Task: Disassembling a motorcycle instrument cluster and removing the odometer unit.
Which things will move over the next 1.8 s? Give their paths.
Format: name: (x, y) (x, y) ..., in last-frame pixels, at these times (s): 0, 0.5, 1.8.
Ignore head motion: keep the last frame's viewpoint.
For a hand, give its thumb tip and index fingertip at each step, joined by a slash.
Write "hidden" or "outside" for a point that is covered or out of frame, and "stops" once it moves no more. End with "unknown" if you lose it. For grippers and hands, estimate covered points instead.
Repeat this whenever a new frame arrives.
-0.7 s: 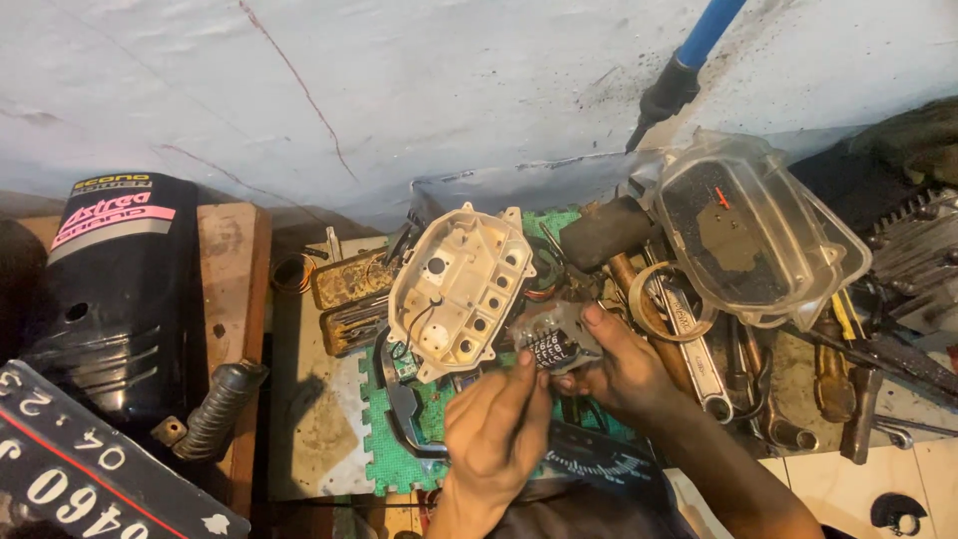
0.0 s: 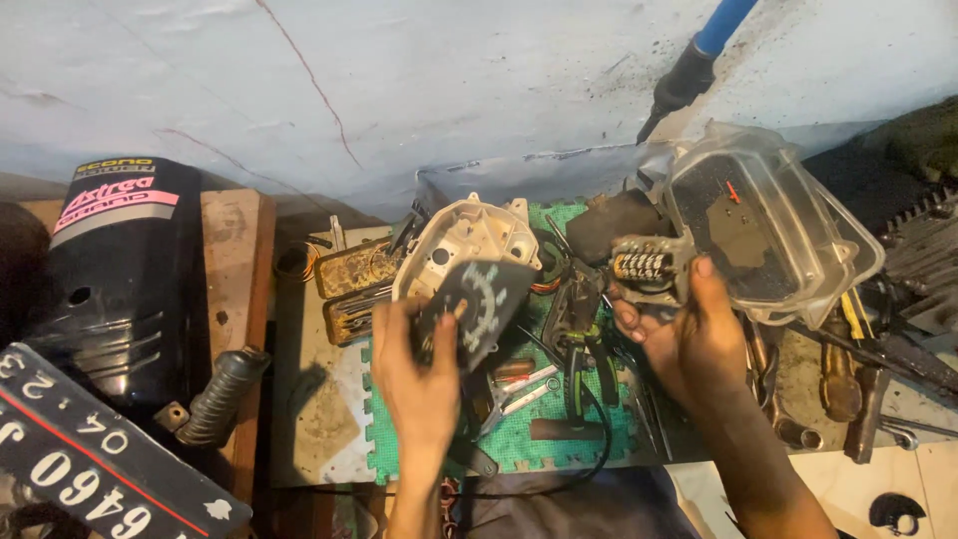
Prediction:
metal odometer unit with number wheels: (650, 271) (577, 323) (539, 367)
black speedometer dial face: (472, 310) (481, 279) (472, 289)
left hand: (445, 318)/(425, 306) (451, 285)/(441, 271) (556, 389)/(516, 327)
right hand: (708, 255)/(630, 247) (626, 292)/(555, 296) (548, 405)/(556, 314)

